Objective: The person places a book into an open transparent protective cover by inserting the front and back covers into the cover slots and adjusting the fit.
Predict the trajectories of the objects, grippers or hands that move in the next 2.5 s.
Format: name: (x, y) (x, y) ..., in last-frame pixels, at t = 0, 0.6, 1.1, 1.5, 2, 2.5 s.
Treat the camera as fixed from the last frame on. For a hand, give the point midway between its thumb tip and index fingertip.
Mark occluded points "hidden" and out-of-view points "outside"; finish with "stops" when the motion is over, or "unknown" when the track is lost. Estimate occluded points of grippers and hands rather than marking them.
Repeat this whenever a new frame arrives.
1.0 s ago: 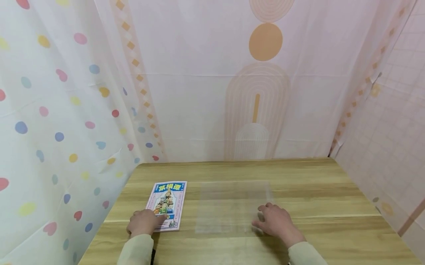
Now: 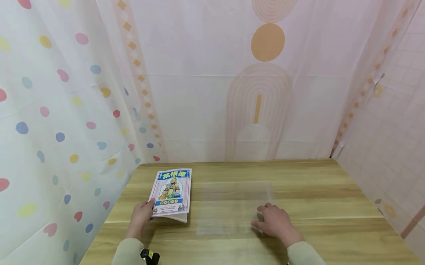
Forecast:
right hand: (245, 215) (233, 228) (219, 222) (205, 220) (190, 216) (185, 209)

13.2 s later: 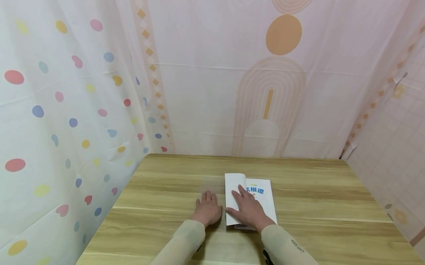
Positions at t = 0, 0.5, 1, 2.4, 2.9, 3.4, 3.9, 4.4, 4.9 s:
illustrated paperback book: (250, 202) (250, 203) (249, 203) (247, 203) (246, 202) (245, 202) (244, 202) stops
transparent plastic book cover: (218, 201) (217, 201) (216, 201) (211, 196) (211, 196) (210, 196) (209, 195) (208, 194) (205, 193)

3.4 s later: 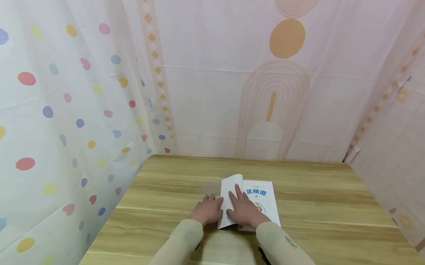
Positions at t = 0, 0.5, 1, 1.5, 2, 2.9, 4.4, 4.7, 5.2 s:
illustrated paperback book: (248, 204) (246, 204) (246, 204) (244, 204) (242, 204) (241, 204) stops
right hand: (218, 199) (217, 200) (225, 195) (222, 199) (221, 200) (217, 210) (214, 211) (218, 209) (219, 209)

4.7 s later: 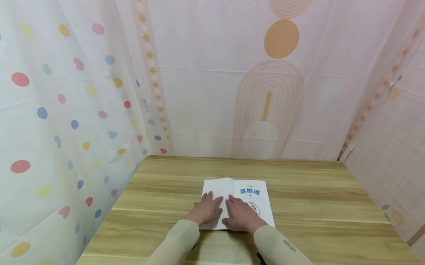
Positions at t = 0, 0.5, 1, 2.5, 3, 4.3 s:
right hand: (215, 209) (216, 208) (227, 207) (259, 192) (257, 191) (248, 185)

